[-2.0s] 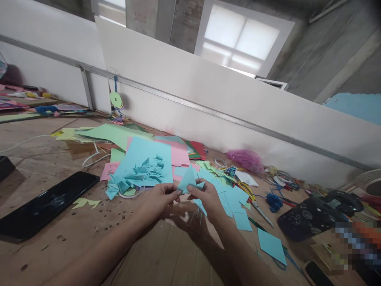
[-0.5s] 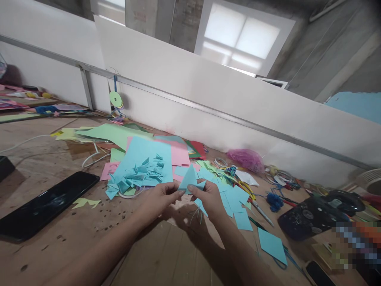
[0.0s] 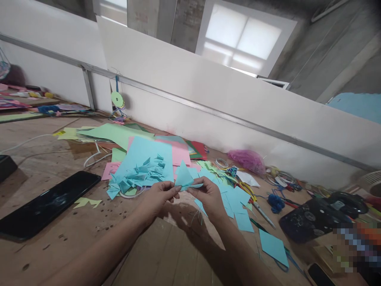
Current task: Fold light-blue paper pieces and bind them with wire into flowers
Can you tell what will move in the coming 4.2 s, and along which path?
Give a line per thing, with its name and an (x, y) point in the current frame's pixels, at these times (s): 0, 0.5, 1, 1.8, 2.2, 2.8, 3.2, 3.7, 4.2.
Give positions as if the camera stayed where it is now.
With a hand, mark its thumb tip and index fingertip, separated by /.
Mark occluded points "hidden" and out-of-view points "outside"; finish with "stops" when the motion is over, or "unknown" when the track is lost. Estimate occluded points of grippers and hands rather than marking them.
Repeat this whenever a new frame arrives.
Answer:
light-blue folded paper piece: (185, 177) (186, 178) (187, 179) (192, 179) (189, 180) (185, 178) (193, 185) stops
right hand: (188, 189)/(193, 188) (190, 187)/(196, 186) (191, 187)/(196, 179) (194, 184)/(198, 186) (189, 187)/(192, 186) (200, 180)/(200, 179) (192, 188)/(195, 189) (194, 187)/(194, 183) (194, 187)/(194, 182)

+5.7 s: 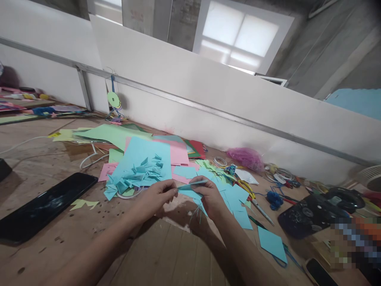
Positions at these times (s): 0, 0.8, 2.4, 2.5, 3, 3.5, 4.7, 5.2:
right hand: (192, 188)/(193, 184) (190, 188)/(189, 179) (193, 184)/(195, 175) (193, 184)/(195, 175) (192, 184)/(194, 174) (189, 185)/(190, 188) (196, 178)/(197, 185) (191, 182)/(190, 184)

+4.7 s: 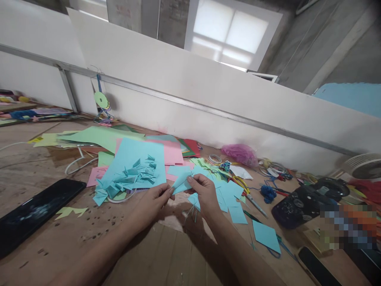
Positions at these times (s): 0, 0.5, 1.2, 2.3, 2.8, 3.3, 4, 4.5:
left hand: (176, 187)/(172, 200) (178, 189)/(174, 201) (175, 188)/(172, 200) (176, 188)/(172, 198) (177, 189)/(171, 199) (175, 185)/(172, 195) (171, 184)/(165, 196) (174, 185)/(168, 197)
right hand: (189, 177)/(190, 184) (183, 182)/(183, 183) (186, 181)/(187, 184) (180, 186)/(179, 187) (183, 185)/(183, 186) (179, 186)/(181, 190) (181, 185)/(187, 186) (180, 184)/(185, 188)

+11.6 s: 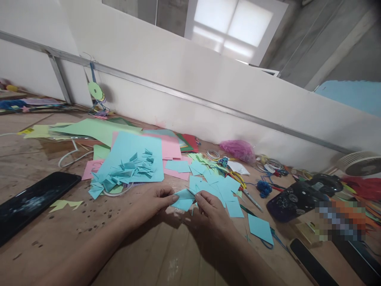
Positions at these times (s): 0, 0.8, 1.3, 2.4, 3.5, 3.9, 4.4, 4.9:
light-blue folded paper piece: (184, 199) (185, 201) (187, 193) (182, 188) (173, 171) (178, 176) (180, 173) (178, 172)
left hand: (182, 195)/(176, 206) (183, 198)/(175, 209) (179, 190)/(179, 198) (166, 180)/(173, 191) (169, 179)/(168, 180) (172, 182)/(167, 191) (169, 180)/(169, 185) (164, 174)/(162, 180)
right hand: (196, 195)/(195, 206) (197, 196)/(197, 205) (203, 191)/(200, 180) (192, 190)/(185, 189) (174, 176)/(178, 181) (176, 178)/(177, 177) (181, 173)/(182, 174) (181, 174)/(187, 173)

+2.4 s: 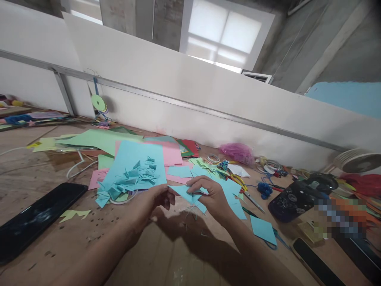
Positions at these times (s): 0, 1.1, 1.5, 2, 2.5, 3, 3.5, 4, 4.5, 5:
light-blue folded paper piece: (186, 193) (177, 177) (181, 181) (183, 179) (181, 178) (176, 186) (168, 186) stops
left hand: (171, 186)/(177, 196) (173, 185)/(172, 185) (176, 188)/(172, 196) (173, 185)/(173, 190) (168, 180)/(167, 186) (171, 181)/(167, 192) (167, 181)/(170, 181) (173, 186)/(169, 188) stops
right hand: (196, 195)/(188, 194) (178, 182)/(181, 187) (179, 183)/(181, 182) (184, 178)/(185, 180) (185, 179)/(189, 178) (173, 188)/(175, 189) (181, 184)/(177, 180) (177, 191)/(175, 192) (179, 188)/(179, 191) (180, 183)/(180, 184)

